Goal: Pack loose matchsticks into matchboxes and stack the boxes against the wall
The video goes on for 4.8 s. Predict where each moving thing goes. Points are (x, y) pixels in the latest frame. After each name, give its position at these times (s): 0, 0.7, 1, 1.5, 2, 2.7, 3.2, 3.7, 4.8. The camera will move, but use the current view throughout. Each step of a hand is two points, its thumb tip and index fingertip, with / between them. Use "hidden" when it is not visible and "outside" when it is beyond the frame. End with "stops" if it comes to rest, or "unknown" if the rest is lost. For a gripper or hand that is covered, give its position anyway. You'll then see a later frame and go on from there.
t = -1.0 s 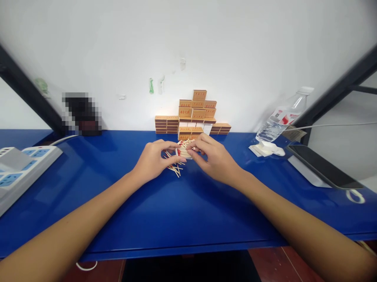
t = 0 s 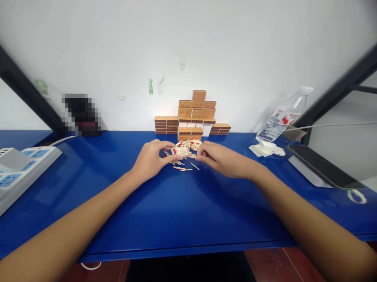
white matchbox tray: (181, 151) (186, 156) (186, 155) (179, 148) (187, 158) (179, 146) (180, 148) (187, 159) (180, 150)
red-tipped matchstick: hidden hidden hidden (187, 173) (187, 173) (183, 171) (182, 170) (187, 157) hidden
left hand: (181, 158)/(177, 148) (188, 164)/(184, 151) (186, 162)/(182, 149) (179, 154)/(174, 145) (187, 165)/(184, 152) (177, 152)/(173, 143) (179, 155)/(175, 145) (187, 167)/(185, 154) (179, 155)/(176, 146)
right hand: (196, 157)/(202, 161) (190, 156)/(193, 160) (193, 150)/(195, 152) (195, 159)/(198, 163) (191, 154)/(192, 156) (186, 170)/(188, 170) (186, 170)/(189, 173) (192, 157)/(194, 159) (189, 171)/(192, 174)

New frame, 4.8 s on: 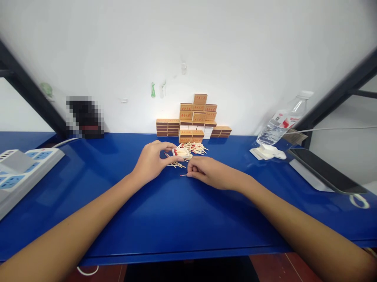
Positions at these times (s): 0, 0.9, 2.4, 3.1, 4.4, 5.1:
red-tipped matchstick: (186, 175) (188, 183) hidden hidden hidden hidden
left hand: (181, 157)/(178, 148) (183, 162)/(179, 152) (184, 161)/(181, 150) (177, 153)/(173, 145) (186, 164)/(183, 153) (188, 164)/(185, 152)
right hand: (190, 173)/(193, 176) (195, 180)/(197, 185) (202, 150)/(202, 152) (197, 157)/(197, 159) (192, 159)/(192, 161) (193, 160)/(186, 163)

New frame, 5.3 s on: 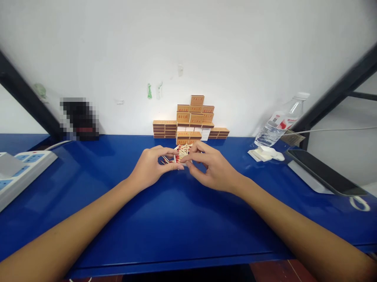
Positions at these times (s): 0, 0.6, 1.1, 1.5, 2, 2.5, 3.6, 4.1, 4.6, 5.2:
white matchbox tray: (182, 159) (181, 155) (182, 156) (182, 155) (183, 156) (183, 156) (178, 152) (181, 153) (182, 154) (178, 164)
orange matchbox sleeve: (221, 130) (221, 130) (221, 130) (221, 130) (221, 130) (221, 130) (232, 124) (196, 148) (197, 152) (185, 159)
left hand: (184, 167)/(181, 155) (182, 161)/(177, 150) (182, 162)/(178, 151) (181, 162)/(178, 150) (183, 162)/(178, 151) (182, 162)/(178, 151) (177, 159)/(172, 148) (180, 161)/(175, 149) (183, 165)/(178, 151) (190, 175)/(185, 147)
right hand: (190, 163)/(182, 166) (190, 161)/(183, 160) (187, 161)/(180, 160) (185, 161)/(182, 156) (185, 163)/(181, 161) (187, 165)/(180, 154) (230, 122)/(235, 128) (199, 143)/(206, 156) (200, 150)/(206, 161) (188, 163)/(183, 146)

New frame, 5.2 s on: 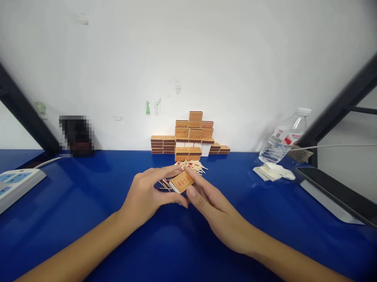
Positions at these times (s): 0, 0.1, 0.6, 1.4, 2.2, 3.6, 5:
orange matchbox sleeve: (183, 182) (182, 184) (178, 169) (167, 133) stops
white matchbox tray: hidden (273, 166) (273, 166) (273, 166) (271, 166) (188, 204) (186, 191)
left hand: (189, 200)/(183, 167) (189, 203)/(184, 168) (176, 180)/(172, 164) (169, 136)/(164, 132) (162, 170)/(160, 171) (185, 213)/(180, 202) (183, 198)/(184, 187)
right hand: (186, 188)/(181, 165) (186, 189)/(180, 165) (196, 173)/(188, 167) (207, 168)/(206, 174) (268, 168)/(265, 159) (182, 178)/(186, 176) (189, 194)/(191, 196)

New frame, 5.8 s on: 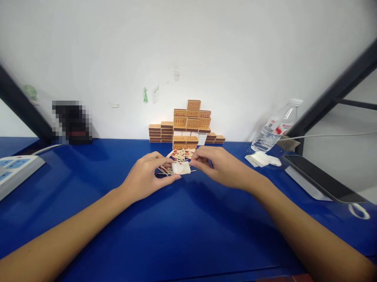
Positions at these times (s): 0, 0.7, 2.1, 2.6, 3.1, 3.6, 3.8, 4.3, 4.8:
white matchbox tray: (181, 168) (182, 169) (173, 156) (175, 160) (178, 167) (178, 166) (178, 165) (182, 171) (183, 171)
red-tipped matchstick: hidden hidden hidden hidden hidden (195, 162) (195, 166) (182, 168) hidden
left hand: (178, 176)/(175, 165) (179, 178)/(176, 167) (173, 164)/(167, 156) (175, 167)/(169, 159) (177, 174)/(173, 165) (177, 173)/(172, 163) (176, 172)/(170, 163) (181, 179)/(178, 167) (181, 181)/(179, 170)
right hand: (192, 164)/(196, 169) (189, 170)/(186, 171) (195, 169)/(196, 169) (198, 167)/(199, 167) (194, 162)/(197, 165) (197, 162)/(200, 162) (198, 164)/(201, 167) (186, 171)/(187, 174) (185, 174)/(185, 179)

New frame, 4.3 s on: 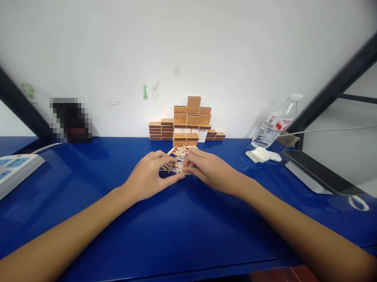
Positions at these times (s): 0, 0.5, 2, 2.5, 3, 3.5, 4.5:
white matchbox tray: (183, 167) (184, 168) (168, 149) (172, 156) (180, 161) stops
red-tipped matchstick: hidden hidden (173, 172) (182, 155) (183, 156) (182, 160) hidden
left hand: (182, 175)/(179, 164) (183, 177)/(181, 166) (168, 155)/(162, 150) (172, 162)/(167, 155) (177, 167)/(174, 157) stops
right hand: (187, 167)/(188, 170) (187, 170)/(186, 175) (175, 170)/(177, 170) (189, 156)/(189, 157) (189, 156)/(190, 156) (189, 161)/(193, 164) (190, 158)/(189, 161)

